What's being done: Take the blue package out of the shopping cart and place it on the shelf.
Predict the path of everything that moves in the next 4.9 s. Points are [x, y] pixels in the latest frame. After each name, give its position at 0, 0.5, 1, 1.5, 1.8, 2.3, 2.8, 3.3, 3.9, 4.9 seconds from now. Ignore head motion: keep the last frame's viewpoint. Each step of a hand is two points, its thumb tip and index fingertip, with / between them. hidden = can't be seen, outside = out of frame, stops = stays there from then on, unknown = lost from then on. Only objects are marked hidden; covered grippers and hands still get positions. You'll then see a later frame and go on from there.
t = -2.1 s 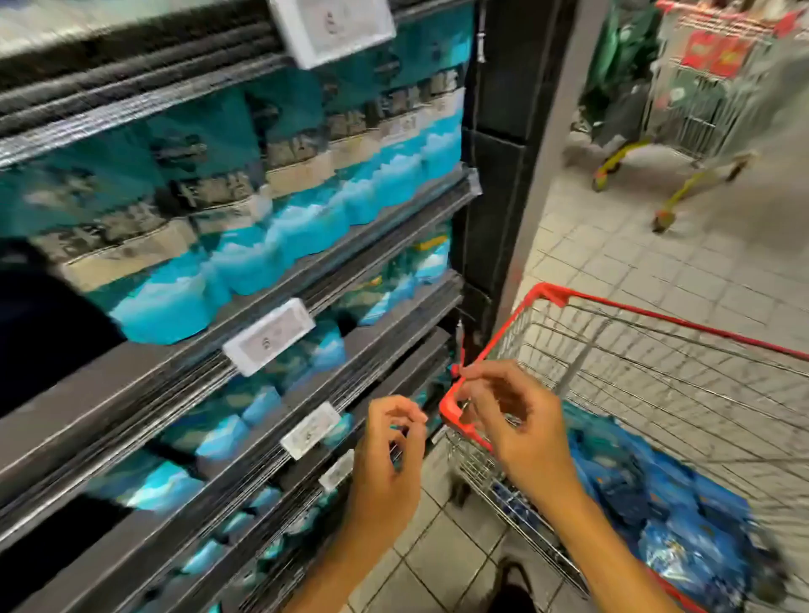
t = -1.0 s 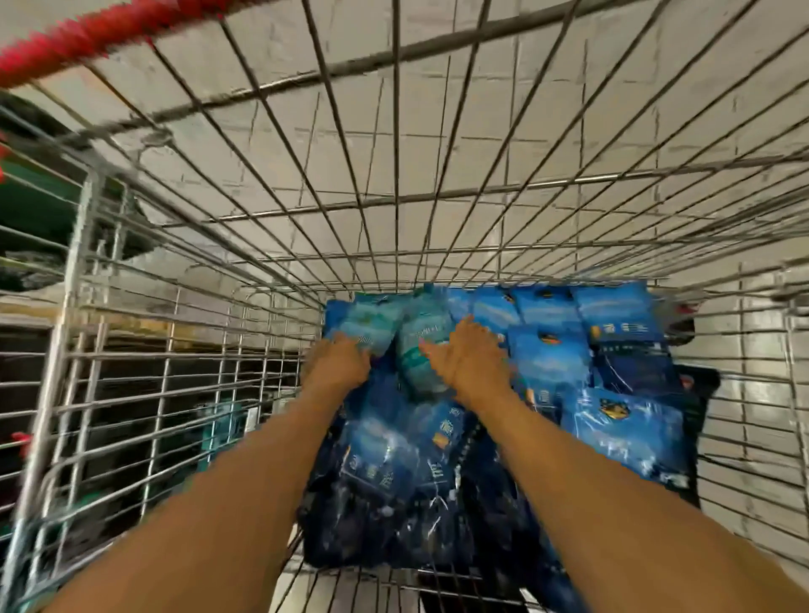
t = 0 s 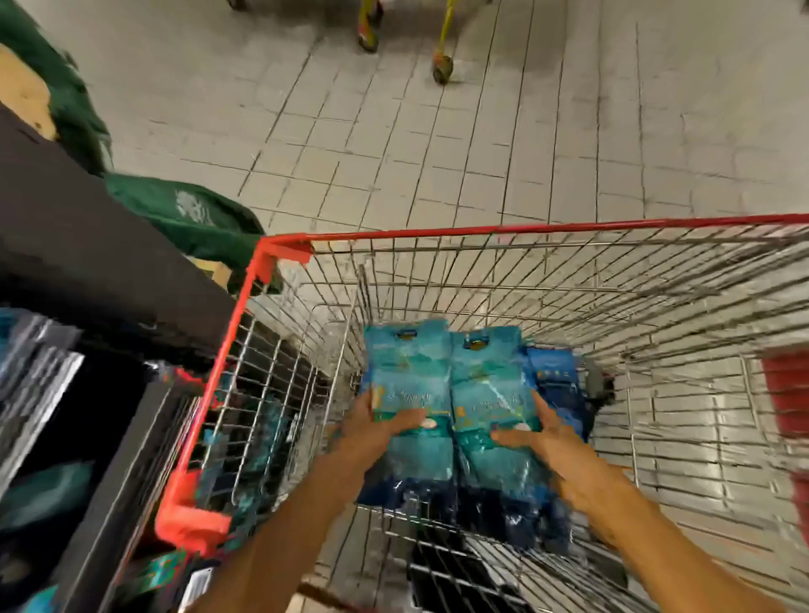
teal salt pouch: [410, 398] outside hidden hidden hidden hidden hidden hidden hidden hidden
teal salt pouch: [496, 407] outside hidden hidden hidden hidden hidden hidden hidden hidden
right hand: [487, 436]/[503, 388] outside unknown

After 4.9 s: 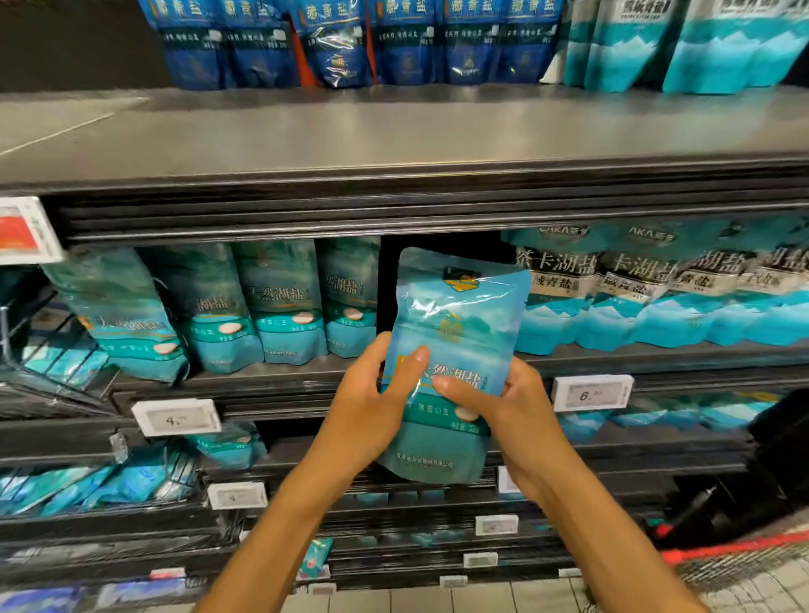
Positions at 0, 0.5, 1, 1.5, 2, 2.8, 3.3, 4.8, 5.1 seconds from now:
teal salt pouch: [449, 367] [439, 301] [414, 294] stops
left hand: [422, 348]/[435, 339] [309, 360]/[328, 358] [298, 372]/[319, 367] [343, 367]/[363, 369] [716, 551]/[717, 563] outside outside outside outside
right hand: [434, 380]/[439, 346] [427, 293]/[449, 301] [401, 302]/[413, 301] [418, 333]/[443, 315] outside outside outside outside outside

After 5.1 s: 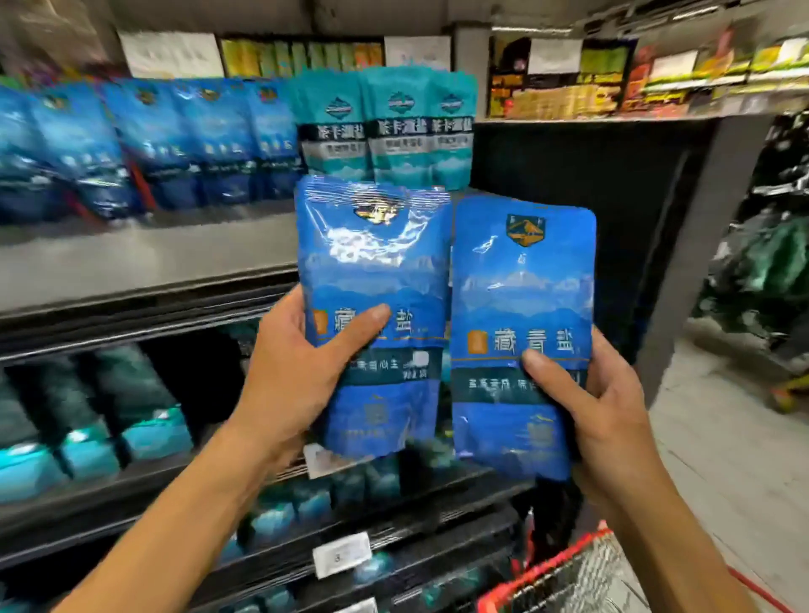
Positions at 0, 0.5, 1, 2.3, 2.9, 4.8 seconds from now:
blue salt pouch: [373, 316] outside outside outside outside outside
blue salt pouch: [521, 335] [46, 129] outside outside outside outside
left hand: [384, 316]/[372, 292] outside outside outside outside outside
right hand: [526, 354]/[529, 323] [53, 166]/[60, 148] outside/[4, 158] outside/[42, 190] outside/[52, 178] outside

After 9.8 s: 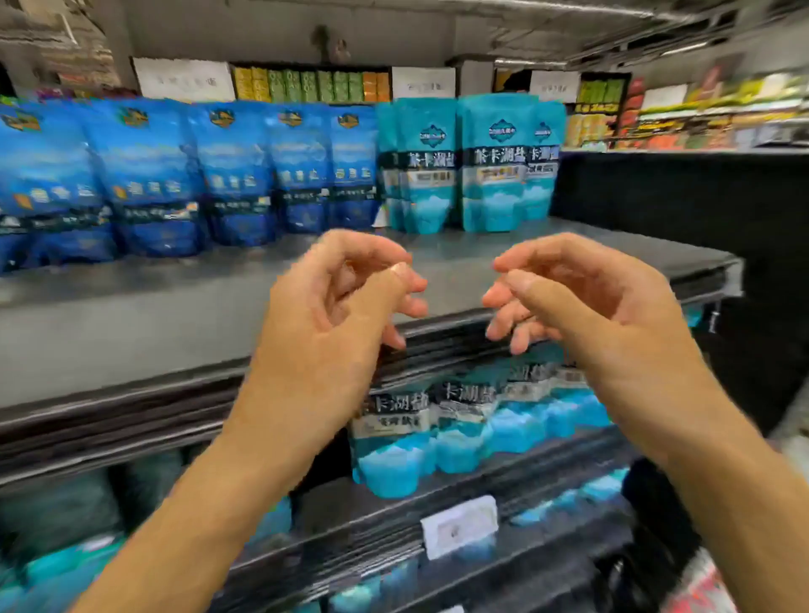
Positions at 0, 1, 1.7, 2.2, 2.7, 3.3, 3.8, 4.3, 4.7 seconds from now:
blue salt pouch: hidden outside outside outside outside [613, 295] [146, 129] [284, 164] [288, 174]
blue salt pouch: hidden outside outside outside outside outside [326, 135] [365, 157] [358, 169]
left hand: [409, 273]/[414, 265] outside outside outside outside [589, 273]/[547, 273] [189, 137]/[182, 141] [305, 168]/[298, 164] [313, 232]/[280, 228]
right hand: [502, 281]/[496, 278] outside outside outside outside outside/[759, 297] [307, 160]/[313, 144] [348, 169]/[367, 166] [352, 204]/[380, 194]

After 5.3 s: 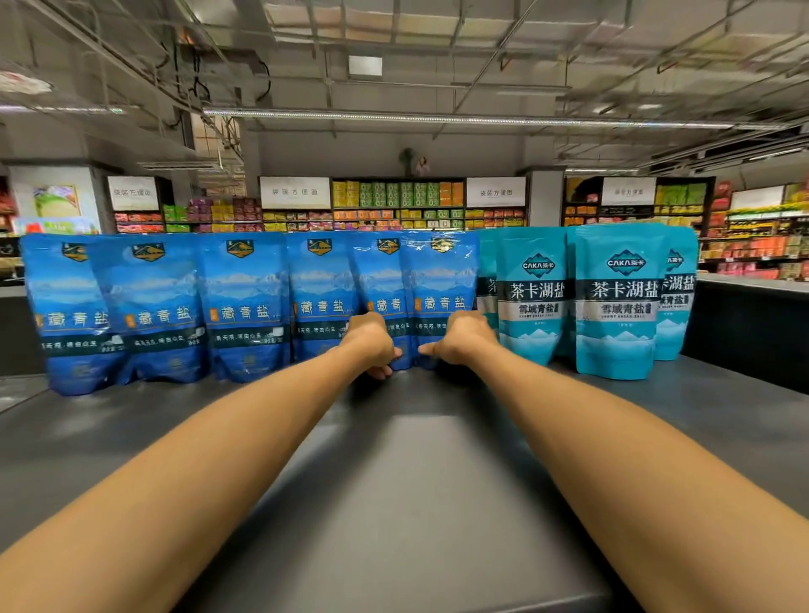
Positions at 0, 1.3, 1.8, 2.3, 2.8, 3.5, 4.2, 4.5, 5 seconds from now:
blue salt pouch: [383, 298] [317, 290] [317, 290] [317, 290] [317, 290] [317, 290] [317, 290] [317, 290] hidden
blue salt pouch: [441, 297] [375, 286] [375, 286] [375, 286] [375, 286] [375, 286] [375, 286] [375, 286] hidden
blue salt pouch: hidden hidden hidden hidden outside hidden outside outside [30, 536]
blue salt pouch: hidden hidden hidden hidden hidden hidden hidden outside [575, 452]
left hand: [397, 355]/[375, 346] outside unknown
right hand: [417, 341]/[450, 331] outside unknown

